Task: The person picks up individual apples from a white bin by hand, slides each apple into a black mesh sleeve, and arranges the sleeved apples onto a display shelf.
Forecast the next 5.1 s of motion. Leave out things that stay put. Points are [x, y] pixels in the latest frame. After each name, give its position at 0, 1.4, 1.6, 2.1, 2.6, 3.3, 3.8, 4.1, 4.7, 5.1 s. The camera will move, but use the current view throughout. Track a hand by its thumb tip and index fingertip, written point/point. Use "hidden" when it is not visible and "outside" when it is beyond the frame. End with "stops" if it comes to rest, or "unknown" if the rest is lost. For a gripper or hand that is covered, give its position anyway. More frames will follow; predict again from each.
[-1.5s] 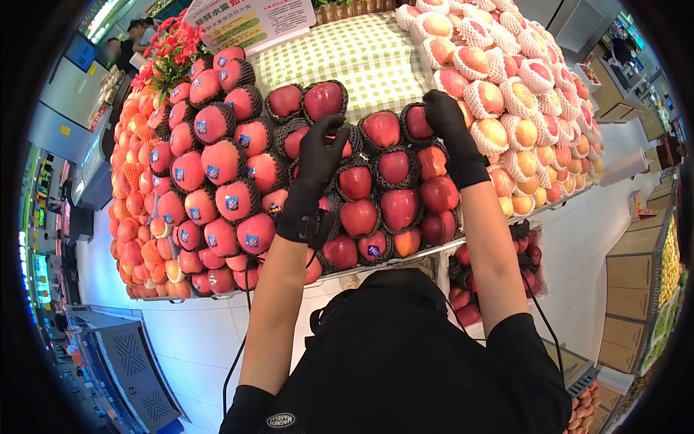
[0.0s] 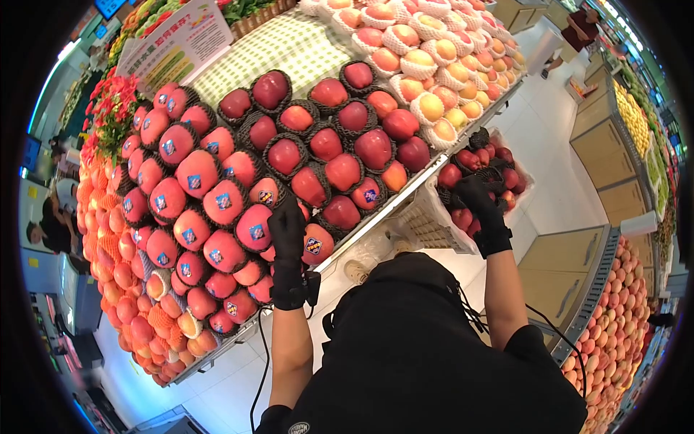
black mesh sleeve: hidden [498, 174] [495, 173] [492, 177] [480, 147] [377, 144] [334, 162] [347, 148] [355, 134] [349, 138]
left hand: [293, 203]/[300, 216] [388, 179]/[392, 196] [397, 183]/[401, 200] [383, 193]/[392, 208] [353, 202]/[364, 211] [338, 199]/[330, 177] [325, 182]/[317, 162] [341, 175]/[337, 152] [343, 153]/[335, 134] [342, 156]/[331, 142]
right hand: [466, 189]/[463, 179] [504, 189]/[505, 177] [497, 180]/[498, 170] [502, 178]/[503, 177] [487, 154]/[491, 142] [394, 148]/[396, 126] [358, 161]/[349, 146] [362, 145]/[352, 136] [379, 130]/[367, 113] [391, 121]/[388, 118]

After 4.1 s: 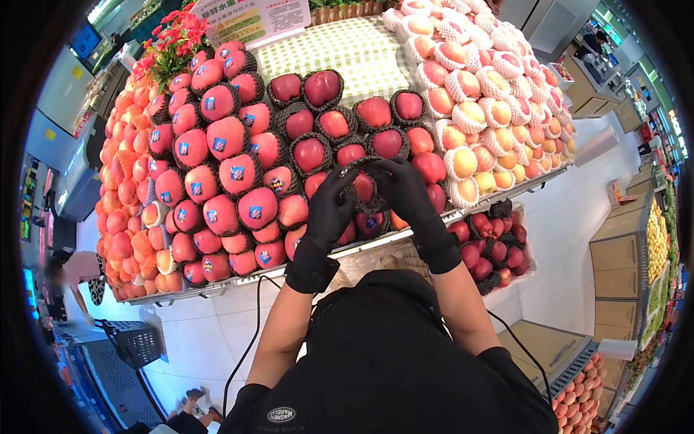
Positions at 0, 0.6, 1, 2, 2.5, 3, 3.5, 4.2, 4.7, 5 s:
black mesh sleeve: [363, 174] [376, 164] [371, 164] [393, 174] [403, 179] [389, 181] [389, 181] [376, 167] [340, 160] [327, 172]
large red apple: [478, 223] [478, 223] [478, 223] [478, 223] [478, 223] [471, 220] [473, 222] [511, 209] [482, 168] [443, 156]
left hand: [349, 196]/[354, 174] [358, 177]/[358, 156] [357, 178]/[353, 161] unknown
right hand: [379, 176]/[372, 165] [401, 168]/[395, 149] [416, 164]/[415, 160] [491, 242]/[493, 241] [481, 225]/[490, 217] [471, 223]/[478, 214] [474, 223]/[481, 218] [502, 215]/[523, 201] [487, 170]/[488, 155] [455, 157]/[444, 139]

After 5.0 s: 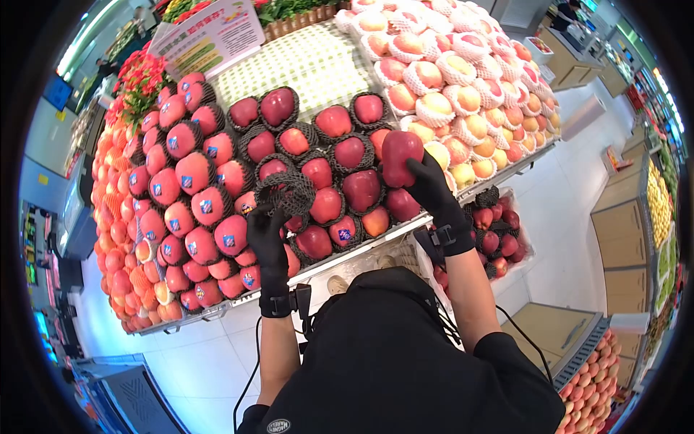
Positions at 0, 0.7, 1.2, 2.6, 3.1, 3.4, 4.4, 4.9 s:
black mesh sleeve: [285, 194] [271, 159] [263, 155] [257, 159] [269, 174] [255, 169] [286, 169] [293, 169]
large red apple: [402, 158] [329, 174] [310, 186] [285, 193] [294, 194] [298, 196] [304, 205] [308, 191]
left hand: [280, 212]/[272, 203] [315, 205]/[291, 176] [294, 187]/[284, 172] [273, 195]/[284, 181] [321, 211]/[292, 187] [289, 201]/[279, 183] [281, 199]/[279, 182] [289, 210]/[271, 184]
right hand: [409, 160]/[399, 141] [318, 202]/[333, 152] [323, 186]/[319, 164] [306, 189]/[301, 166] [315, 177]/[305, 175] [308, 194]/[305, 172] [308, 211]/[310, 172] [306, 201]/[308, 160]

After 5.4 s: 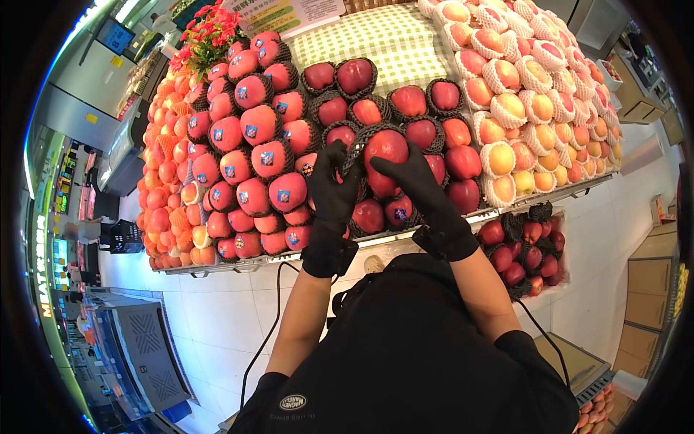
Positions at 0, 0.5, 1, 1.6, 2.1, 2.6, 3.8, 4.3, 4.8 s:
black mesh sleeve: [367, 143] [364, 155] [358, 158] [353, 163] [354, 164] [353, 156] [355, 155] [362, 164] [348, 166]
large red apple: [386, 161] [370, 170] [358, 153] [354, 166] [353, 171] [353, 155] [356, 158] [364, 167] [351, 171]
left hand: [357, 161]/[343, 151] [365, 174]/[360, 154] [334, 155]/[354, 146] [334, 173]/[346, 157] [327, 174]/[342, 160] [332, 156]/[343, 148] [358, 167]/[337, 145] [365, 183]/[341, 147] [356, 172]/[346, 147]
right hand: [373, 164]/[390, 135] [363, 195]/[375, 137] [398, 153]/[392, 150] [393, 157]/[389, 154] [391, 150]/[392, 151] [396, 144]/[398, 149] [393, 150]/[398, 149] [395, 144]/[378, 142] [354, 198]/[359, 134]

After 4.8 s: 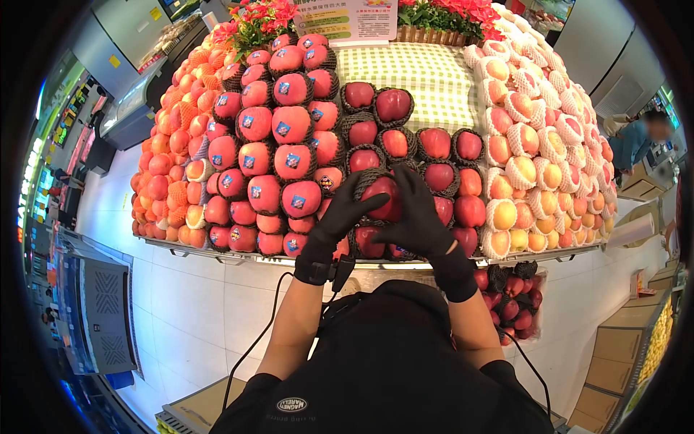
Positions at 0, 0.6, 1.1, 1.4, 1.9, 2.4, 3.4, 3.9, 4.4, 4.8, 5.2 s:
black mesh sleeve: [378, 192] [416, 188] [401, 187] [395, 186] [359, 191] [365, 179] [434, 98] [424, 104] stops
large red apple: [381, 197] [411, 181] [394, 182] [390, 182] [365, 189] [373, 178] [436, 91] [425, 98] stops
left hand: [387, 200]/[378, 173] [374, 199]/[363, 163] [390, 221]/[388, 206] [383, 226]/[379, 214] [367, 229]/[352, 180] [379, 217]/[354, 168] [357, 195]/[337, 170] [342, 201]/[322, 176] [338, 197]/[321, 174] [337, 203]/[322, 179] [331, 203]/[316, 181]
right hand: [376, 223]/[398, 166] [437, 176]/[412, 167] [430, 174]/[399, 167] [431, 177]/[400, 164] [364, 196]/[377, 174] [364, 187]/[395, 158] [423, 96]/[451, 88] [413, 105]/[437, 96] [424, 103]/[447, 93] [422, 114]/[444, 98] [421, 108]/[438, 99]

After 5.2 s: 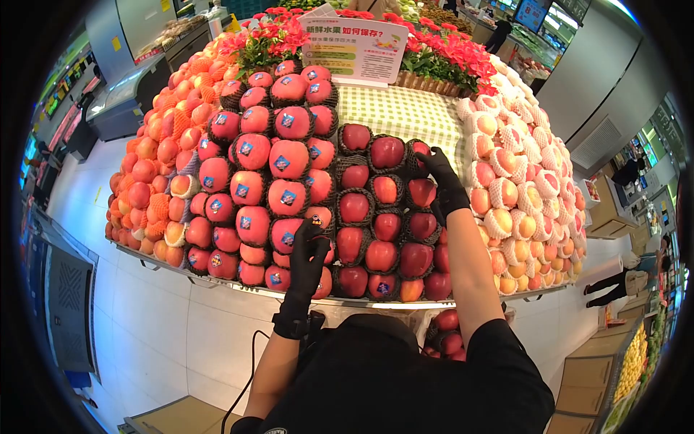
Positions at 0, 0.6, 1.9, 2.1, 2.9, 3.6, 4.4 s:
left hand: [325, 245]/[312, 221] [322, 244]/[306, 221] [339, 241]/[327, 219] [335, 240]/[323, 219] [316, 234]/[321, 247] [328, 247]/[325, 262] [354, 255]/[359, 261]
right hand: [412, 157]/[428, 149] [407, 166]/[426, 139] [403, 164]/[432, 149] [406, 159]/[433, 147] [464, 216]/[455, 220] [452, 297]/[447, 305] [451, 334]/[446, 336]

